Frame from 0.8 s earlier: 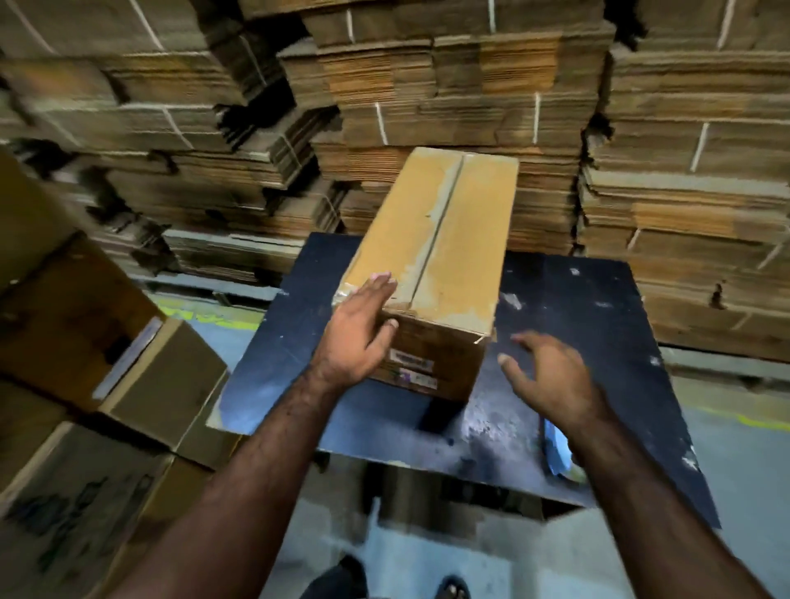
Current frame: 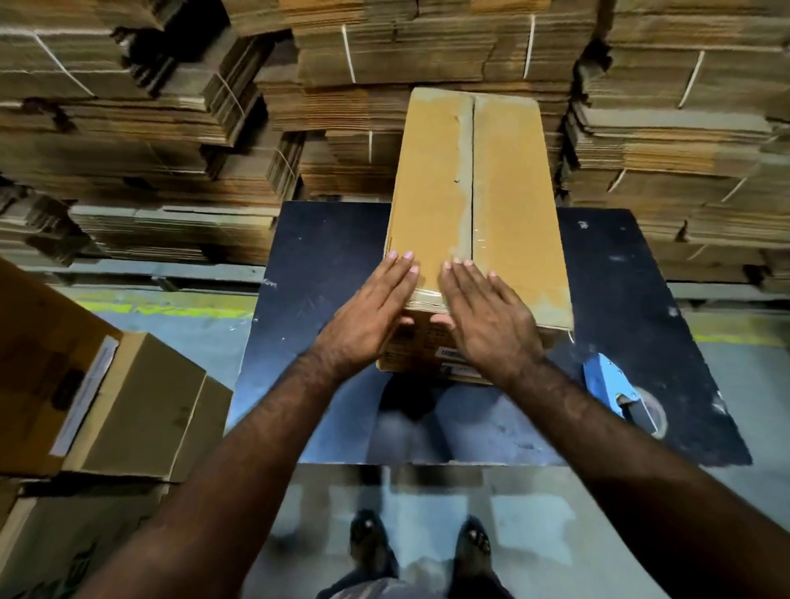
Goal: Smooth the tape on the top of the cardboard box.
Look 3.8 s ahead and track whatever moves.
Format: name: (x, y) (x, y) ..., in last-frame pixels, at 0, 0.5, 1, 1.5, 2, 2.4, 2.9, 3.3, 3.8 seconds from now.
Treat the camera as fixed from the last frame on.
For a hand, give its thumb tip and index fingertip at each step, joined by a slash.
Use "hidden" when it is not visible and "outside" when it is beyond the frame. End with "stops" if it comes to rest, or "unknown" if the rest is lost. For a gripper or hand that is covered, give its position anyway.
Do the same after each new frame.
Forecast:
taped brown cardboard box: (475, 235) (468, 230) (472, 233) (481, 234) (481, 234) (486, 242) (508, 242) (496, 239) (513, 237)
left hand: (405, 308)/(409, 263) (386, 300)/(379, 281) (413, 303)/(414, 265) (400, 306)/(395, 284) (408, 307)/(405, 275) (462, 313)/(456, 276) (504, 322)/(492, 273) (567, 322)/(551, 283) (551, 340)/(545, 295)
right hand: (441, 308)/(456, 267) (406, 290)/(429, 255) (434, 313)/(451, 278) (421, 320)/(421, 295) (460, 336)/(454, 293) (527, 310)/(525, 277) (594, 328)/(604, 280) (649, 319)/(640, 287) (575, 346)/(579, 313)

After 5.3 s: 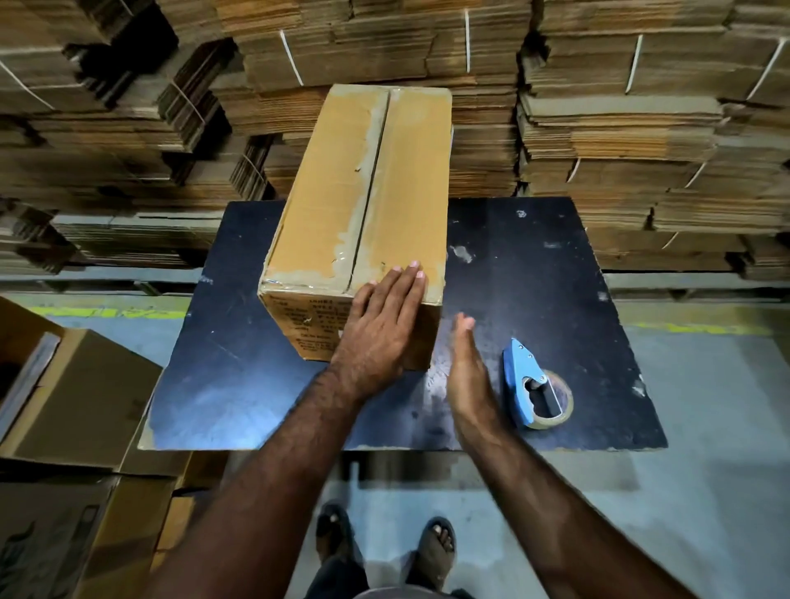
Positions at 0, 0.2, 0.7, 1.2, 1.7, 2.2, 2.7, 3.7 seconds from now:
taped brown cardboard box: (363, 222) (359, 223) (359, 219) (351, 218) (357, 236) (375, 286) (376, 290) (380, 274)
left hand: (389, 352)/(411, 275) (391, 360)/(408, 278) (403, 347)/(412, 281) (386, 319)/(406, 276) (315, 247)/(279, 213) (327, 311)/(284, 267) (328, 312)/(285, 269) (329, 263)/(309, 229)
right hand: (462, 313)/(449, 311) (443, 277)/(429, 283) (443, 295)/(450, 278) (440, 249)/(432, 272) (413, 253)/(460, 237) (439, 311)/(486, 284) (442, 305)/(486, 279) (435, 250)/(476, 224)

